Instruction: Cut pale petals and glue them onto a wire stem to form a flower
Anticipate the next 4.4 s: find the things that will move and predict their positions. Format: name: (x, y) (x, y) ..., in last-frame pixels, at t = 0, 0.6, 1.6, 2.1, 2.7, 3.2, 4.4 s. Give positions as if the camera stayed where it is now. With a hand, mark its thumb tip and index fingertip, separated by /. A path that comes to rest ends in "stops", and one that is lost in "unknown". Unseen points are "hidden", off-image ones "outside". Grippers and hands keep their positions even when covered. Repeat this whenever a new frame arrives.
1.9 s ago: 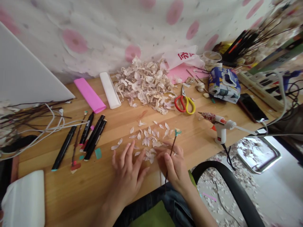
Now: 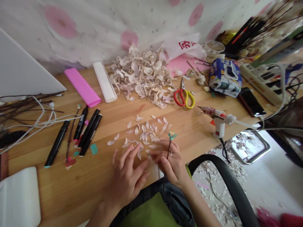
brown wire stem with teal tip: (168, 157) (177, 155) (179, 159) (150, 209) outside outside hidden
left hand: (146, 171)/(150, 160) (131, 165)/(135, 152) (127, 157)/(125, 144) (151, 194)/(156, 181) outside/(162, 194) unknown
right hand: (162, 157)/(155, 165) (172, 154)/(161, 164) (175, 159)/(165, 170) (208, 187)/(191, 167) (211, 112)/(211, 109) unknown

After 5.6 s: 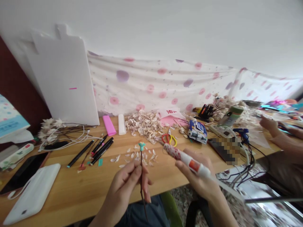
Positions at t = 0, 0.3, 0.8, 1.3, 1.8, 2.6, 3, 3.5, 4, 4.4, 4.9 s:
brown wire stem with teal tip: (141, 180) (122, 166) (117, 176) (116, 180) (117, 178) (116, 176) (117, 176) (116, 174) (115, 173) (109, 167) (109, 168)
white hot glue gun with red pattern: (188, 161) (183, 144) (188, 151) (187, 150) (181, 149) stops
small pale petal: hidden hidden hidden hidden hidden hidden hidden hidden hidden (124, 174) (121, 181)
left hand: (143, 164)/(147, 175) (124, 151)/(126, 157) (118, 165)/(120, 172) (117, 169)/(119, 177) (118, 168)/(120, 178) (118, 166)/(120, 175) (119, 165)/(121, 176) (119, 163)/(121, 174) (116, 164)/(119, 174) (112, 157)/(114, 163) (115, 156)/(116, 165)
right hand: (172, 158)/(180, 167) (172, 140)/(174, 147) (181, 147)/(182, 152) (181, 155)/(187, 160) (173, 162)/(185, 160) (153, 150)/(153, 149) (147, 147)/(146, 147) (142, 146)/(141, 146) (136, 153)/(136, 152) (126, 178)/(125, 178) (124, 181)/(122, 187)

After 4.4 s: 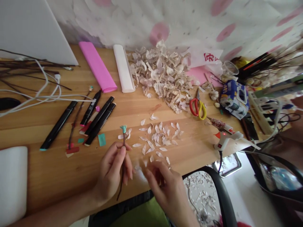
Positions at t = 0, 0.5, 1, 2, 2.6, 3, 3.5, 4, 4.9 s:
brown wire stem with teal tip: (123, 163) (125, 167) (135, 173) (135, 175) (136, 175) (140, 176) (143, 179) stops
small pale petal: (145, 163) (140, 168) (155, 153) (150, 146) (151, 145) (154, 154) (156, 157) (157, 159) (157, 160)
left hand: (125, 147)/(129, 152) (130, 147)/(132, 154) (142, 162)/(143, 169) (144, 161)/(143, 170) (144, 161)/(143, 170) (145, 168)/(145, 177) (147, 172)/(148, 180) (147, 174)/(147, 181) (148, 176)/(147, 186)
right hand: (149, 170)/(148, 170) (144, 167)/(142, 174) (160, 155)/(159, 156) (156, 148)/(154, 148) (157, 149)/(156, 147) (151, 160)/(148, 157) (151, 162)/(151, 165) (153, 167)/(152, 168) (152, 170)/(151, 169)

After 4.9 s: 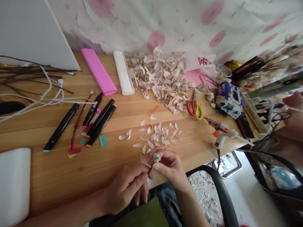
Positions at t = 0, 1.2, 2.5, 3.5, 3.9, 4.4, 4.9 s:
brown wire stem with teal tip: (145, 178) (146, 178) (145, 184) (146, 182) stops
left hand: (148, 173)/(148, 184) (152, 172)/(149, 187) (146, 177)/(145, 192) (148, 174)/(147, 186) stops
right hand: (153, 166)/(152, 165) (154, 165)/(156, 166) (162, 159)/(160, 159) (161, 160)/(163, 160) (160, 160)/(163, 160) (160, 161)/(162, 163) (165, 160)/(161, 164)

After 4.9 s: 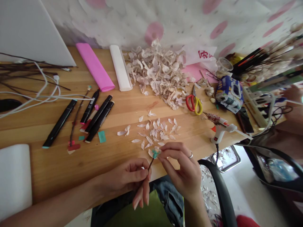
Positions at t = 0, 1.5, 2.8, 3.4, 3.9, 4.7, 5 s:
brown wire stem with teal tip: (145, 176) (145, 176) (140, 175) (138, 172) (139, 170) (142, 173) (142, 173)
white hot glue gun with red pattern: (221, 125) (221, 125) (221, 125) (223, 123) (245, 188) (191, 177) (193, 178)
left hand: (148, 169)/(147, 181) (146, 170)/(147, 181) (142, 165)/(143, 175) (142, 160)/(146, 170) (140, 158)/(144, 169) (142, 160)/(144, 172) (143, 161)/(144, 172)
right hand: (163, 155)/(159, 158) (148, 162)/(153, 162) (239, 145)/(226, 149) (213, 121)/(213, 127) (217, 211)/(199, 172) (173, 190)/(177, 180) (170, 189)/(180, 180)

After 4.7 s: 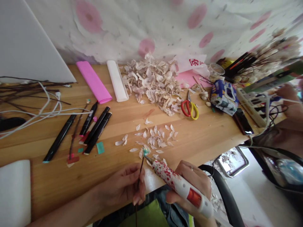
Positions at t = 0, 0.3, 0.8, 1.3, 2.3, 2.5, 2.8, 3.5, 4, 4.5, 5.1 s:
white hot glue gun with red pattern: (182, 186) (183, 187) (184, 188) (195, 163) (206, 141) (208, 135) (208, 136) (187, 140) (219, 129) (216, 126) (218, 125)

